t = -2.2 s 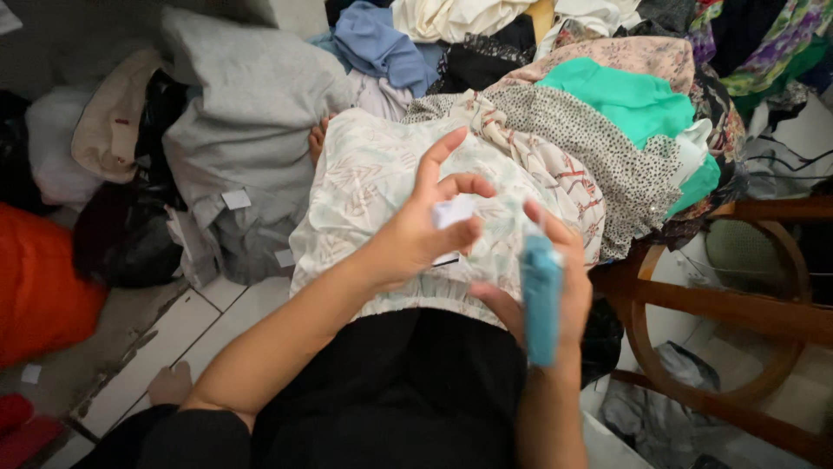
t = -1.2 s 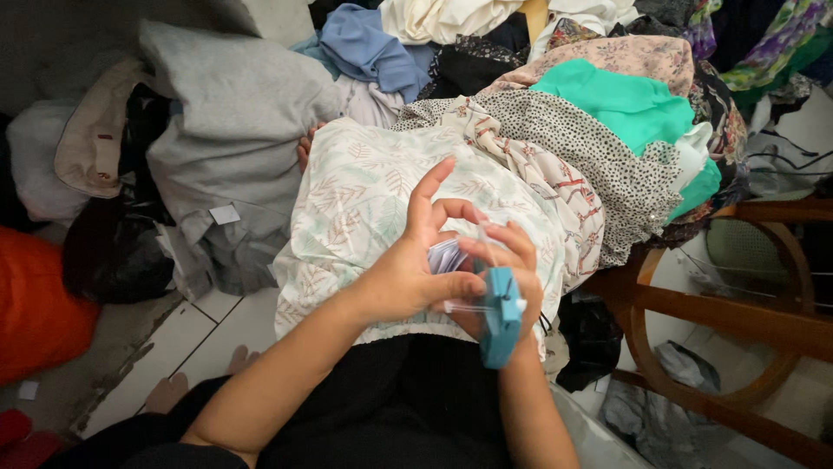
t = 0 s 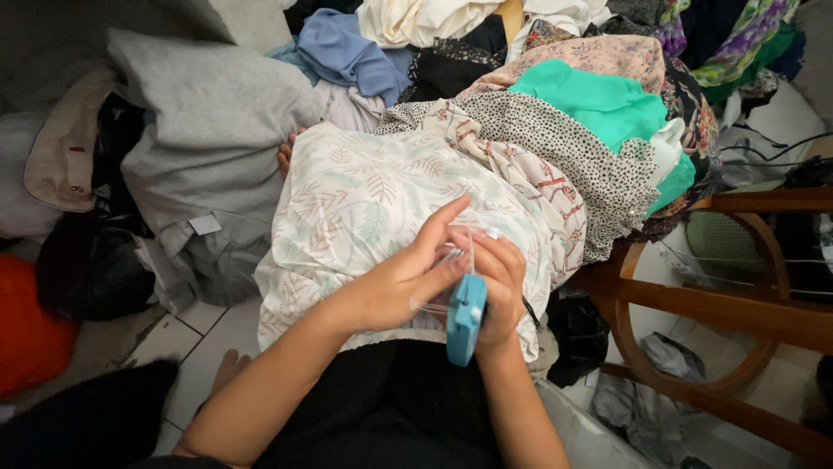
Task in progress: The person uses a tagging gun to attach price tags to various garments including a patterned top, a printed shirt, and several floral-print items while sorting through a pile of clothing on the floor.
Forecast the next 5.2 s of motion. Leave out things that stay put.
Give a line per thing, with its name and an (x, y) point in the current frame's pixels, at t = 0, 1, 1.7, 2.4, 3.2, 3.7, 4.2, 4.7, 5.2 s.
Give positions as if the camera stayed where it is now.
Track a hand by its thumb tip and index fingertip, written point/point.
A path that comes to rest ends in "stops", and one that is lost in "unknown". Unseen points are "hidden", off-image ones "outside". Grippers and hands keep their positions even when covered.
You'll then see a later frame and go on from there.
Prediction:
blue tagging gun: (465, 317) (493, 299) (495, 265) (477, 279) (475, 275) (478, 294) (504, 300) (511, 307) (514, 314)
stack of white price tags: (456, 254) (445, 246) (415, 203) (404, 226) (420, 253) (415, 298) (393, 323) (393, 353) (390, 298)
single white price tag: hidden hidden hidden (451, 217) (462, 223) (473, 245) (504, 238) (518, 248) (501, 275)
white leaf-print garment: (371, 211) (371, 211) (371, 211) (371, 211) (371, 211) (371, 211) (371, 211) (371, 211) (387, 225)
left hand: (461, 258)/(463, 195) (473, 263)/(478, 216) (430, 213)/(426, 162) (443, 230)/(434, 201) (444, 243)/(460, 228) (432, 270)/(463, 251) (422, 307)/(457, 297) (424, 358)/(419, 346) (418, 299)/(413, 280)
right hand: (452, 280)/(464, 272) (446, 307)/(494, 254) (527, 284)/(472, 252) (513, 289)/(439, 289) (522, 267)/(439, 276) (536, 284)/(459, 315) (564, 278)/(487, 314) (575, 295)/(495, 322) (552, 321)/(474, 334)

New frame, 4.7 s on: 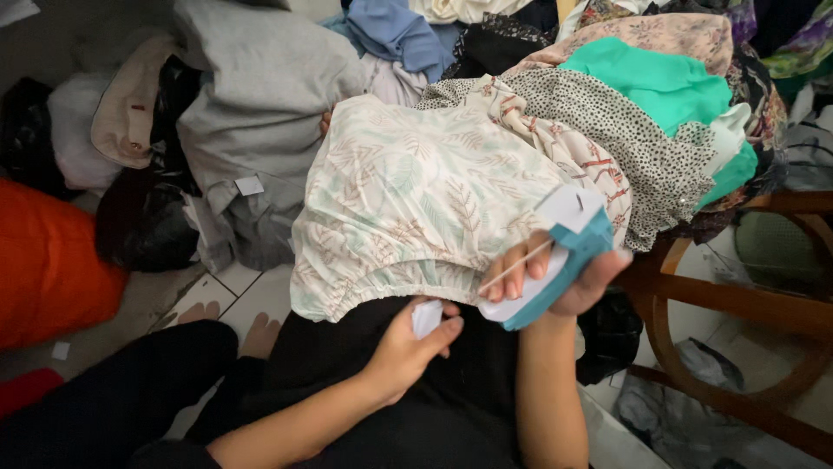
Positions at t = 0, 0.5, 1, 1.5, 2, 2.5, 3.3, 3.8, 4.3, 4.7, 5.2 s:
blue tagging gun: (557, 267) (561, 272) (539, 254) (584, 262) (595, 264) (597, 264) (570, 269) (538, 270) stops
stack of white price tags: (426, 317) (433, 252) (416, 322) (430, 289) (447, 204) (457, 157) (433, 259) (428, 246) stops
single white price tag: (569, 207) (549, 233) (529, 208) (605, 209) (626, 207) (632, 210) (572, 223) (511, 244) stops
white leaf-print garment: (423, 202) (432, 184) (426, 179) (426, 179) (436, 186) (441, 197) (429, 171) (425, 171) (426, 172) stops
left hand: (456, 324)/(452, 312) (462, 254)/(456, 238) (445, 327)/(455, 316) (459, 291)/(439, 274) (453, 215)/(448, 185) (486, 164)/(478, 181) (473, 255)/(477, 228) (465, 240)/(470, 213) (478, 239)/(479, 233) (474, 246)/(471, 257) (477, 230)/(471, 252)
right hand: (627, 259)/(539, 281) (601, 281)/(517, 291) (578, 241)/(510, 270) (652, 249)/(574, 275) (667, 252)/(594, 277) (676, 249)/(601, 279) (628, 260)/(539, 284) (573, 281)/(495, 302) (566, 287)/(490, 308) (565, 292)/(489, 312) (567, 285)/(494, 307)

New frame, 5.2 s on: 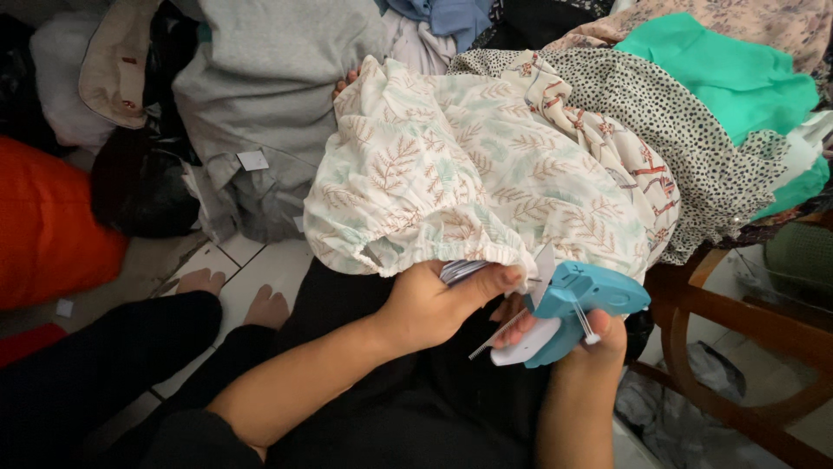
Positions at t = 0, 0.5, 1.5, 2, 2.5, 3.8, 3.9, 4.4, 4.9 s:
blue tagging gun: (573, 306) (574, 305) (572, 302) (573, 302) (571, 303) (565, 317) (568, 315) (574, 304) (620, 306)
stack of white price tags: (461, 271) (460, 267) (452, 270) (453, 270) (460, 270) (468, 273) (468, 272) (443, 242) (450, 237)
single white price tag: (541, 271) (539, 275) (539, 268) (542, 266) (543, 268) (545, 285) (545, 284) (526, 237) (504, 197)
left hand: (513, 260)/(501, 282) (528, 265)/(507, 291) (525, 272)/(517, 304) (536, 269)/(519, 306) (534, 265)/(510, 308) (522, 276)/(516, 235) (530, 271)/(520, 239) (485, 232)/(480, 269) (487, 229)/(477, 270)
right hand: (609, 330)/(518, 336) (611, 331)/(519, 337) (604, 327)/(517, 332) (608, 326)/(521, 333) (615, 325)/(520, 336) (627, 326)/(501, 344) (639, 330)/(504, 355) (646, 316)/(521, 342) (687, 330)/(557, 322)

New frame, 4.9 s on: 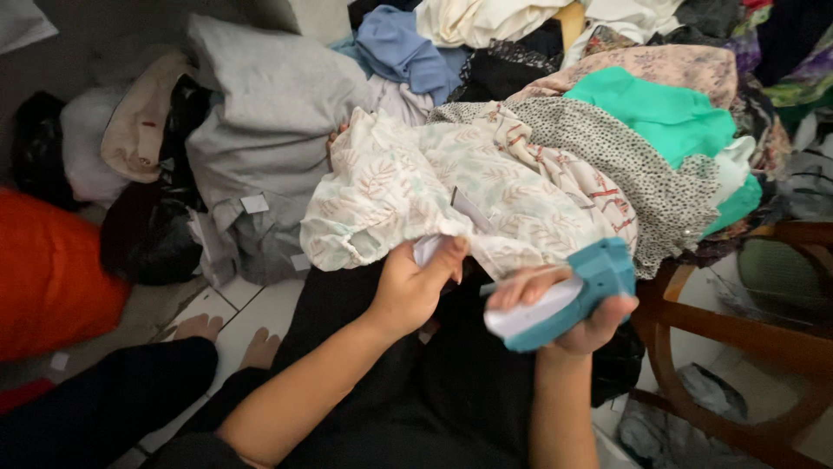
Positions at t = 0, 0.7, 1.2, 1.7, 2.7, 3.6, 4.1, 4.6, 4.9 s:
blue tagging gun: (573, 294) outside (551, 150) (771, 171) (505, 148) (529, 139) (523, 132) (518, 124) (514, 120)
stack of white price tags: (428, 249) (466, 184) (451, 92) (474, 154) hidden (489, 121) hidden hidden hidden
white leaf-print garment: (442, 195) (515, 161) (468, 152) (615, 140) (652, 76) stops
cream garment: (488, 18) (488, 18) (488, 18) (488, 18) outside (536, 31) stops
dark floral-print garment: hidden outside outside outside outside outside (418, 8) outside (433, 14)
left hand: (459, 240)/(453, 277) (512, 219)/(508, 135) (489, 105)/(502, 88) (476, 150)/(486, 138) (453, 61)/(430, 34) (502, 133)/(504, 141) (435, 51)/(413, 16) (408, 52)/(400, 47) (407, 90)/(397, 81)
right hand: (628, 308)/(523, 314) outside/(719, 199) (529, 165)/(518, 110) (759, 201)/(782, 200) (472, 143)/(507, 150) (495, 137)/(512, 141) unknown

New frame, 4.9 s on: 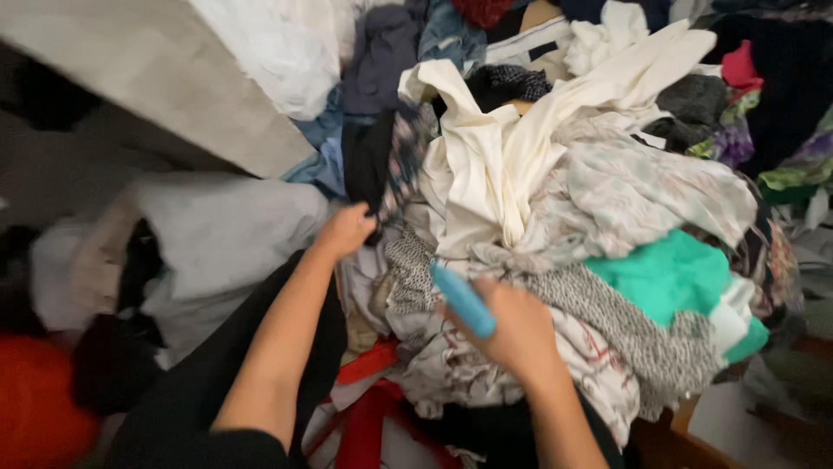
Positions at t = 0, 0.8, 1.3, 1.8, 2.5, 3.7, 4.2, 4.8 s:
blue tagging gun: (462, 300) (492, 313) (418, 279) (480, 283) (567, 277) (581, 265) (488, 269) (524, 246)
stack of white price tags: hidden hidden hidden (315, 230) (288, 200) (433, 281) (295, 231) (193, 211)
dark floral-print garment: (388, 156) (344, 350) (304, 301) (291, 359) (289, 354) (350, 374) (313, 303) (259, 311)
left hand: (374, 214)/(366, 199) (344, 198)/(364, 202) (347, 200)/(356, 201) (336, 229)/(338, 218) (338, 215)/(339, 188) (431, 297)/(452, 283) (301, 174)/(314, 154) (174, 156)/(177, 157)
right hand: (444, 320)/(479, 311) (421, 329)/(451, 293) (379, 301)/(412, 262) (419, 303)/(437, 288) (519, 285)/(526, 267) (537, 252)/(527, 230) (434, 275)/(456, 238) (471, 248)/(486, 232)

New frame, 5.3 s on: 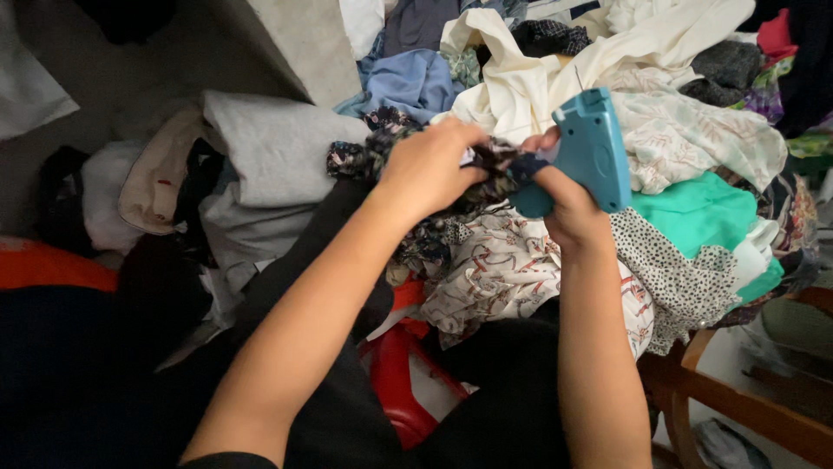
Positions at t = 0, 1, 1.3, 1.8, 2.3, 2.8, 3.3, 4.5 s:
blue tagging gun: (586, 154) (520, 162) (580, 148) (556, 150) (641, 151) (691, 218) (692, 224) (777, 255)
stack of white price tags: (466, 156) (431, 105) (395, 87) (451, 125) (402, 107) (419, 106) (510, 158) (514, 166)
dark floral-print garment: (449, 182) (440, 183) (442, 158) (459, 184) (459, 175) (485, 181) (527, 202) (585, 231)
left hand: (477, 167)/(485, 139) (477, 112)/(481, 110) (441, 125)/(445, 70) (480, 172)/(514, 105) (385, 115)/(425, 118) (402, 92)/(439, 82) (501, 189)/(520, 150) (543, 173)/(586, 146)
right hand: (521, 159)/(545, 145) (474, 176)/(492, 139) (524, 148)/(534, 144) (519, 147)/(549, 139) (593, 160)/(606, 138) (614, 213)/(634, 189) (655, 230)/(666, 210) (756, 254)/(762, 237)

